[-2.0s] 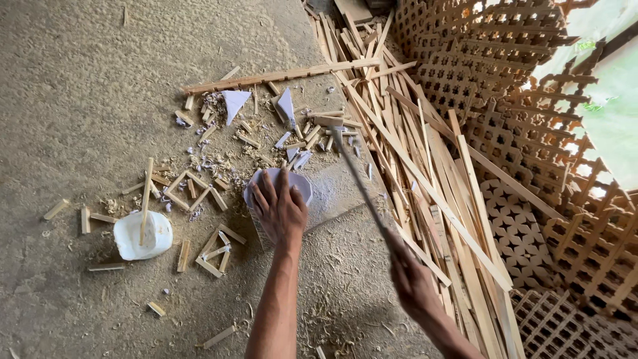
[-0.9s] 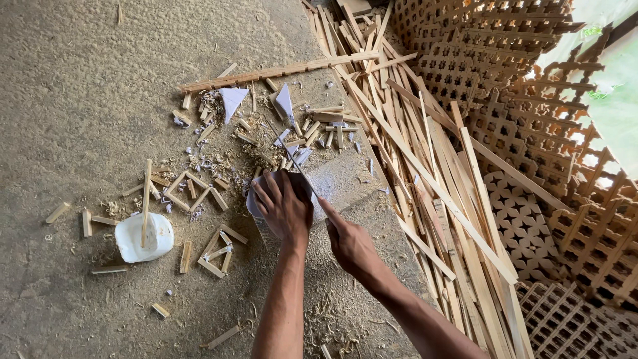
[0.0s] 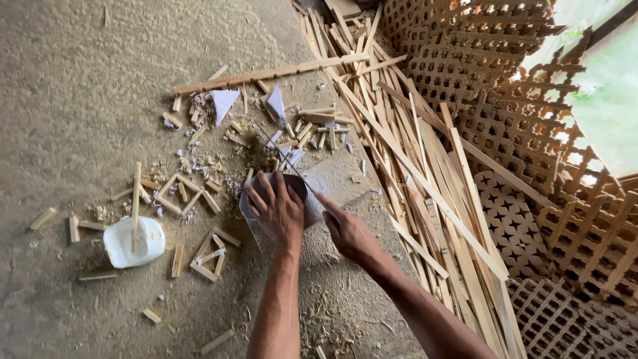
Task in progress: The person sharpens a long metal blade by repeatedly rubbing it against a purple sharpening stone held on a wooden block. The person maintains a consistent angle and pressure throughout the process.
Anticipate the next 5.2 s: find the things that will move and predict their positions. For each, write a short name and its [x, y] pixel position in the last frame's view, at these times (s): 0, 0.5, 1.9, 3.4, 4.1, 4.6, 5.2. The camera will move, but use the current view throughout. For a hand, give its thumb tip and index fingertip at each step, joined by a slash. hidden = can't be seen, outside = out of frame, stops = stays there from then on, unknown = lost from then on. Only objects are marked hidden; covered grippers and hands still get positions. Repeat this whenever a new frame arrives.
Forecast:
long metal blade with white handle: [301, 179] [331, 217] [311, 192] [333, 220] [349, 191] [312, 199] [309, 198]
purple oval slab: [273, 193] [272, 194] [277, 192] [277, 186] [280, 202] stops
left hand: [286, 189]/[276, 174] [289, 188]/[273, 171] [306, 204]/[271, 182] [304, 196]/[272, 171] [307, 213]/[279, 189] stops
right hand: [326, 217]/[316, 195] [358, 267]/[350, 239] [337, 236]/[330, 210] [356, 260]/[348, 231] [367, 238]/[361, 212] [328, 229]/[318, 204] [326, 229]/[314, 203]

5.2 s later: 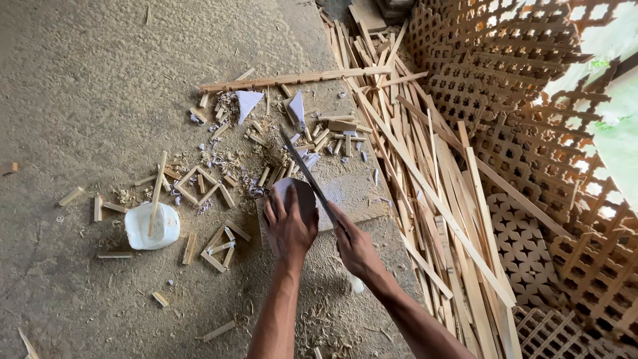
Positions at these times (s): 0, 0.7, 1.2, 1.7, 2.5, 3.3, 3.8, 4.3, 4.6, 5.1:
long metal blade with white handle: [321, 196] [326, 210] [317, 199] [428, 217] [333, 204] [315, 195] [318, 201] [323, 209] [315, 193] [342, 229]
left hand: [317, 213]/[293, 189] [319, 208]/[289, 184] [315, 205]/[285, 182] [320, 207]/[296, 181] [326, 223]/[286, 182] [302, 204]/[285, 183] [301, 202]/[286, 183] [299, 195]/[280, 176] [300, 196]/[281, 178] [297, 184]/[278, 175]
right hand: [335, 228]/[326, 202] [346, 253]/[340, 228] [336, 244]/[332, 219] [432, 255]/[436, 229] [355, 249]/[351, 225] [331, 232]/[325, 208] [333, 245]/[326, 219] [338, 243]/[332, 219] [329, 230]/[325, 207] [360, 271]/[353, 245]

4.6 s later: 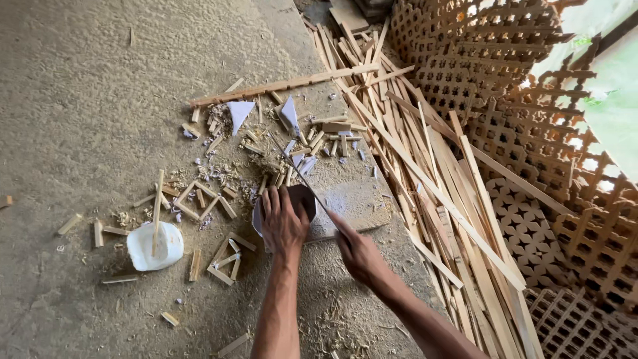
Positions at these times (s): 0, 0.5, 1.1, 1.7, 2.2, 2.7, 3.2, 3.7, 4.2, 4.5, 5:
long metal blade with white handle: [316, 197] [347, 231] [373, 189] [316, 198] [352, 237] [388, 219] [415, 208] [433, 220] [416, 227] [403, 232] [402, 232]
purple oval slab: [284, 208] [285, 205] [283, 206] [284, 212] [279, 200] [290, 209] [296, 218] [296, 206] [304, 205] stops
dusty flat wooden block: [326, 213] [326, 213] [326, 213] [326, 213] [322, 226] [319, 224] [324, 221] stops
left hand: [301, 202]/[280, 186] [298, 190]/[278, 183] [300, 197]/[279, 181] [301, 202]/[282, 191] [293, 188]/[271, 178] [313, 199]/[288, 181] [281, 260]/[254, 236] [313, 231]/[274, 186] [322, 217]/[284, 180] [342, 228]/[291, 184] [328, 225]/[312, 196]
right hand: [334, 233]/[328, 211] [369, 271]/[359, 246] [391, 231]/[387, 207] [332, 233]/[323, 206] [379, 273]/[367, 246] [391, 276]/[419, 231] [409, 242]/[422, 222] [438, 272]/[447, 250] [426, 286]/[432, 263] [414, 288]/[418, 267] [414, 289]/[417, 268]

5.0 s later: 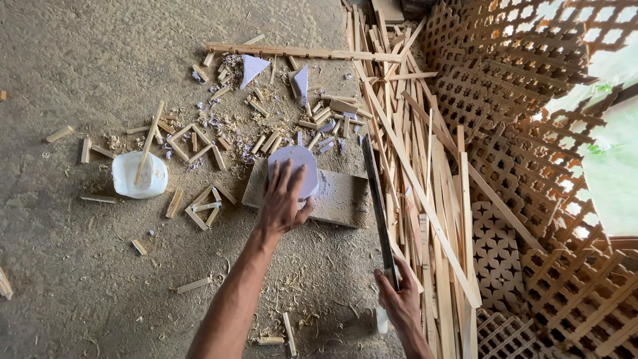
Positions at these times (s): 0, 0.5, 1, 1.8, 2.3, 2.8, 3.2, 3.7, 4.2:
long metal blade with white handle: [381, 221] [371, 211] [334, 184] [366, 174] [340, 174] [343, 197] [336, 187] [319, 168] [313, 163]
purple oval slab: [293, 174] [291, 157] [292, 152] [311, 154] [302, 156] [284, 171] [285, 179] stops
left hand: [313, 196]/[304, 165] [297, 162]/[289, 157] [297, 158]/[290, 149] [308, 165]/[307, 161] [299, 165]/[292, 163] [299, 160]/[281, 138] [296, 163]/[286, 142] [300, 172]/[291, 151] [309, 183]/[295, 160]
right hand: [377, 275]/[386, 258] [375, 270]/[381, 247] [344, 246]/[350, 216] [368, 232]/[375, 199] [354, 232]/[353, 205] [357, 243]/[357, 218] [349, 241]/[350, 218] [327, 219]/[329, 195] [321, 209]/[322, 185]

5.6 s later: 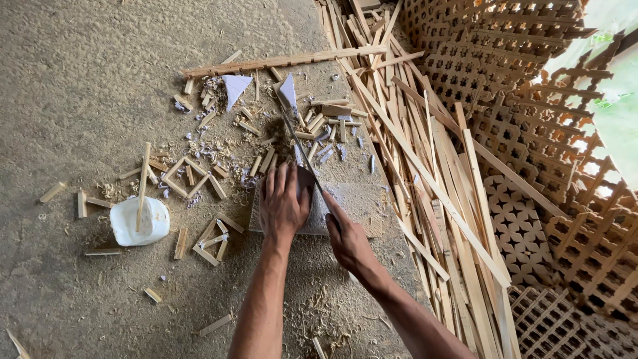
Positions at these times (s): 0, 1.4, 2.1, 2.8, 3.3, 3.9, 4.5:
long metal blade with white handle: [311, 170] [313, 181] [316, 195] [321, 205] [313, 171] [309, 174] [318, 188]
left hand: [305, 190]/[294, 166] [299, 191]/[294, 175] [293, 186]/[284, 170] [295, 182]/[285, 162] [293, 182]/[288, 165] stops
right hand: [327, 219]/[323, 195] [326, 234]/[322, 205] [334, 241]/[330, 212] [339, 252]/[336, 223] [327, 212]/[322, 185] [320, 211]/[314, 182] [329, 228]/[325, 200]

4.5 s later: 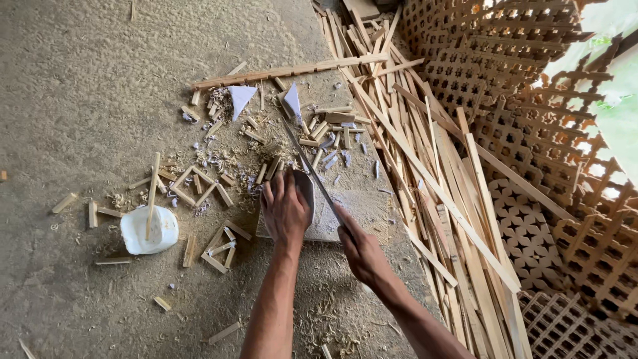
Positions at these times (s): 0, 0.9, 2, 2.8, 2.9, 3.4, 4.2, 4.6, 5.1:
long metal blade with white handle: [325, 193] [311, 183] [402, 207] [389, 212] [386, 214] [342, 207] [320, 187] [329, 207] [338, 198]
left hand: [295, 189]/[289, 173] [296, 189]/[289, 171] [319, 197]/[286, 159] [309, 226]/[304, 213] [316, 231]/[312, 218] [322, 207]/[302, 179] [309, 200]/[298, 177] [302, 192]/[286, 171] [302, 195]/[285, 174]
right hand: [337, 233]/[332, 206] [321, 225]/[319, 201] [416, 265]/[417, 240] [407, 270]/[407, 246] [404, 271]/[401, 249] [354, 249]/[353, 224] [334, 231]/[330, 205] [347, 250]/[342, 223] [356, 237]/[349, 215]

